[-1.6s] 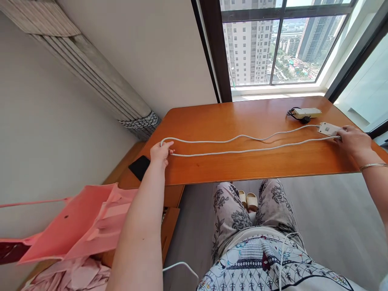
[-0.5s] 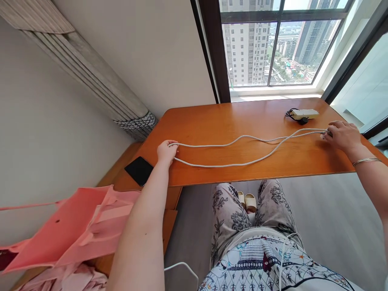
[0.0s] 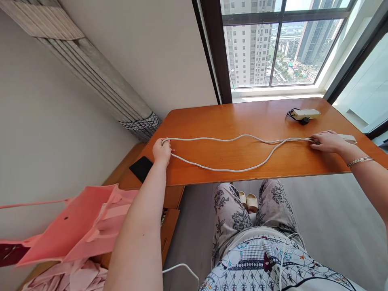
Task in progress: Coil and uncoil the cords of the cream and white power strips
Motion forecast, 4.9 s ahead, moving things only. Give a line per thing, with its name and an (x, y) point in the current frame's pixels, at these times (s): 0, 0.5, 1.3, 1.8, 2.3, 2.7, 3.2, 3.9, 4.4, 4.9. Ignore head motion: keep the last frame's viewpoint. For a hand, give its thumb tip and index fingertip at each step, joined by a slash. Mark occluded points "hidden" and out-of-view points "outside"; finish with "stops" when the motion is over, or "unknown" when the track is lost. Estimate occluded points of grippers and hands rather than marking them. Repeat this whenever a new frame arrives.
white power strip with white cord: (346, 138) (350, 142) (326, 133) (341, 127) (336, 126) (337, 126) (334, 125) stops
left hand: (170, 141)/(171, 140) (164, 140)/(165, 140) (174, 145)/(172, 146) (185, 146)/(181, 145) (195, 150)/(199, 146) (182, 152)/(186, 146) (182, 145)/(183, 143) (232, 150)/(231, 140) (231, 146)/(229, 143) (228, 144)/(228, 141)
right hand: (311, 143)/(311, 142) (316, 144)/(319, 144) (330, 133)/(329, 136) (322, 135)/(320, 131) (321, 136)/(317, 136) (322, 136)/(318, 136) (322, 137)/(318, 136) (276, 145)/(276, 137) (282, 132)/(282, 127) (294, 120)/(298, 107)

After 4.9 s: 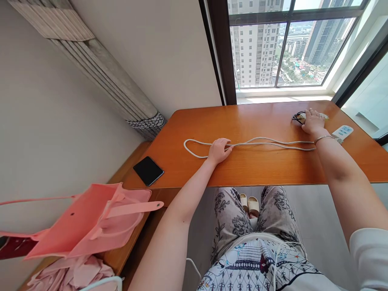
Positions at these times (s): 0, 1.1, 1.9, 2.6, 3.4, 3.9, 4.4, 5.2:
cream power strip with black cord: (309, 117) (303, 103) (316, 62) (301, 85) (280, 86) (298, 91) (292, 108) (290, 120)
left hand: (231, 146)/(231, 143) (228, 143)/(229, 142) (242, 149)/(247, 146) (249, 153)/(252, 142) (268, 141)/(273, 132) (260, 125)/(261, 118) (258, 133)/(252, 125) (247, 132)/(247, 138)
right hand: (300, 123)/(304, 111) (298, 106)/(310, 89) (335, 55)/(329, 55) (313, 75)/(311, 77) (288, 77)/(288, 80) (304, 84)/(306, 85) (301, 106)/(302, 105) (297, 116)/(298, 116)

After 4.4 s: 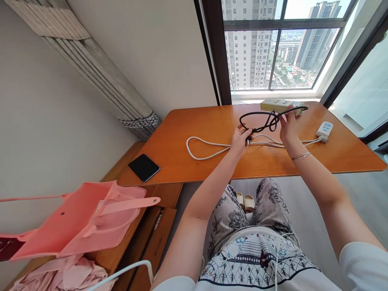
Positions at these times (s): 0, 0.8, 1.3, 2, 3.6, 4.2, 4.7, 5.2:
cream power strip with black cord: (281, 106) (279, 117) (281, 114) (284, 112) (323, 118) (339, 116) (325, 118) (322, 120)
left hand: (251, 130)/(245, 122) (241, 128)/(242, 134) (243, 136)/(235, 136) (246, 135)/(250, 146) (227, 141)/(224, 141) (224, 144)/(223, 146) (227, 150)/(227, 145) (254, 162)/(256, 154)
right hand: (289, 104)/(290, 104) (286, 113)/(288, 114) (286, 112)/(289, 109) (291, 110)/(293, 107) (320, 116)/(336, 113) (326, 120)/(351, 110) (311, 124)/(332, 108) (308, 125)/(328, 109)

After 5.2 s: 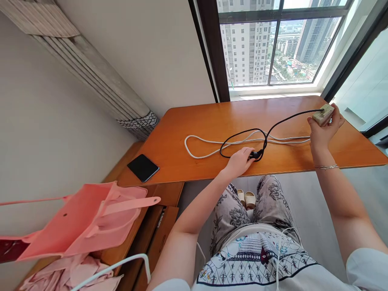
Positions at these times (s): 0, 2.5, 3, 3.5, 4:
white power strip with white cord: (304, 140) (304, 140) (304, 140) (325, 122) (321, 122)
cream power strip with black cord: (323, 114) (329, 131) (339, 131) (340, 133) (340, 134)
left hand: (253, 159)/(255, 150) (171, 131)/(170, 130) (230, 144)/(224, 124) (230, 146)/(235, 145) (225, 140)/(227, 136)
right hand: (309, 119)/(329, 102) (329, 134)/(328, 123) (277, 153)/(276, 129) (257, 146)/(255, 138) (268, 139)/(269, 139)

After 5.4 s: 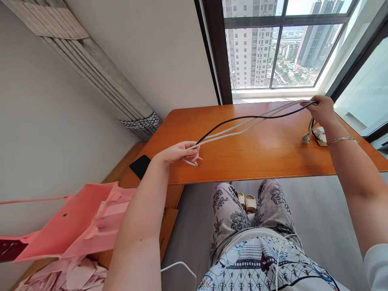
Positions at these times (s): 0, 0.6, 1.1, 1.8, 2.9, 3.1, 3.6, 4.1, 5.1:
white power strip with white cord: (318, 132) (314, 130) (276, 132) (251, 137) (241, 133) (242, 136) (268, 145) stops
cream power strip with black cord: (323, 140) (329, 144) (303, 145) (290, 155) (276, 155) (278, 163) (298, 164) (293, 166) (278, 168)
left hand: (200, 152)/(193, 153) (139, 115)/(148, 117) unknown
right hand: (299, 105)/(308, 108) (287, 136)/(288, 133) (262, 145)/(264, 144) (249, 144)/(247, 141) unknown

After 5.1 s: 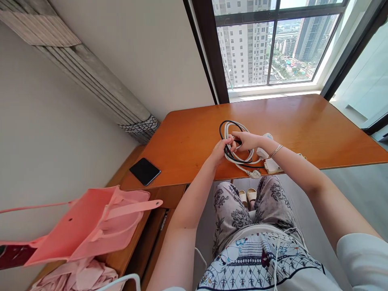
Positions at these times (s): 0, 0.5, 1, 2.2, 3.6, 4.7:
white power strip with white cord: (266, 141) (266, 140) (270, 139) (254, 138) (250, 142) (245, 138)
cream power strip with black cord: (276, 165) (276, 165) (288, 164) (272, 151) (272, 157) (256, 159)
left hand: (234, 138)/(229, 144) (230, 132)/(226, 143) (231, 134)/(229, 136) (236, 138)/(222, 136) (236, 146)/(231, 130) (266, 172)/(265, 149)
right hand: (236, 151)/(233, 143) (237, 148)/(235, 142) (237, 129)/(242, 121) (251, 109)/(260, 105) (280, 115)/(280, 111) (255, 131)/(255, 130)

